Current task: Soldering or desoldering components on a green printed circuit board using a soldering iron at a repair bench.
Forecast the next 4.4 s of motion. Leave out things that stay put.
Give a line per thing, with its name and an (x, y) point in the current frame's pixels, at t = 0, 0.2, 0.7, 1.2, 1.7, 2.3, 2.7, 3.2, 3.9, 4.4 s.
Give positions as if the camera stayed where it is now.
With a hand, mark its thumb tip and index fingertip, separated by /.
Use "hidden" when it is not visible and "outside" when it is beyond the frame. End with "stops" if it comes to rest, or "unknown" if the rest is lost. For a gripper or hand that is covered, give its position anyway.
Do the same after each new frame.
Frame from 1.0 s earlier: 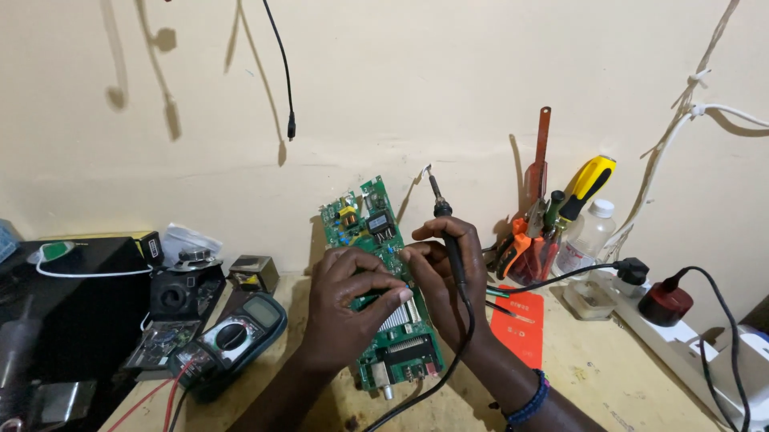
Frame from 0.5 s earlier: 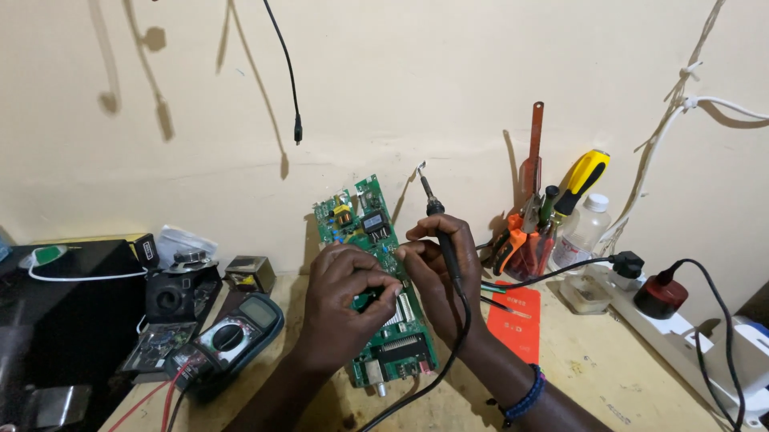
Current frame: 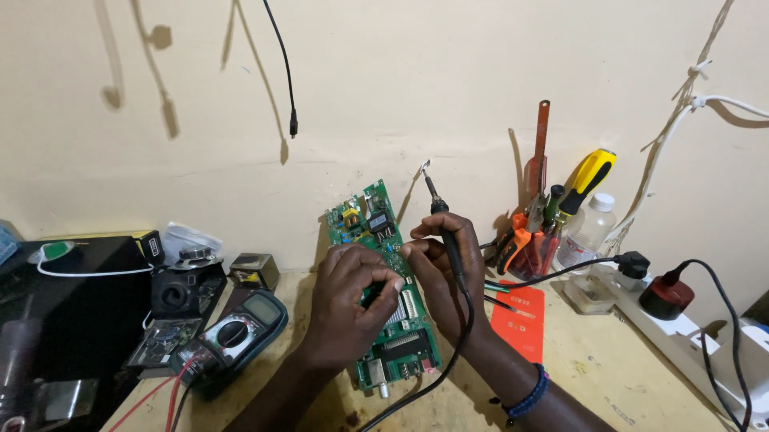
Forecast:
green printed circuit board: (381, 288) (382, 289) (382, 293) (387, 296) (388, 293) (386, 297) (392, 304) (371, 309) (350, 292) (339, 279)
black soldering iron: (447, 236) (447, 237) (451, 238) (453, 235) (453, 234) (445, 239) (444, 239) (435, 236) (417, 247) (411, 249)
left hand: (397, 281)/(394, 279) (396, 280)/(392, 281) (396, 284)/(399, 273) (365, 283)/(395, 278) (399, 292)/(401, 280) (406, 295)/(406, 288) (403, 292)/(409, 284) (358, 260)/(369, 256) (340, 263)/(352, 247) (328, 256)/(337, 244)
right hand: (408, 250)/(424, 226) (408, 251)/(423, 226) (412, 245)/(428, 223) (415, 244)/(433, 220) (414, 245)/(428, 225) (405, 252)/(422, 232) (403, 250)/(419, 229) (405, 257)/(411, 237) (388, 270)/(387, 243) (392, 262)/(382, 253)

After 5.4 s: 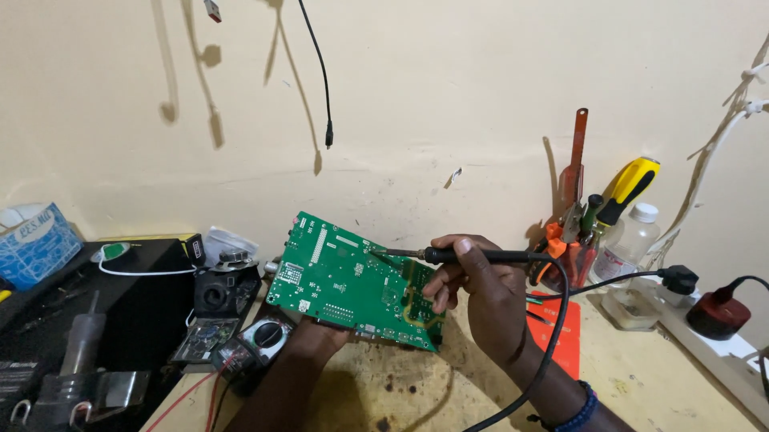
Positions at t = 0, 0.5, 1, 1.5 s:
green printed circuit board: (357, 284) (350, 288) (346, 283) (343, 241)
black soldering iron: (463, 256) (431, 258) (415, 245) (416, 258)
left hand: (302, 313)/(323, 308) (311, 245)/(336, 246) (300, 228)/(328, 231) (269, 247)/(282, 244)
right hand: (466, 245)/(433, 246) (412, 268)/(401, 245) (384, 269)/(386, 235) (401, 259)/(395, 250)

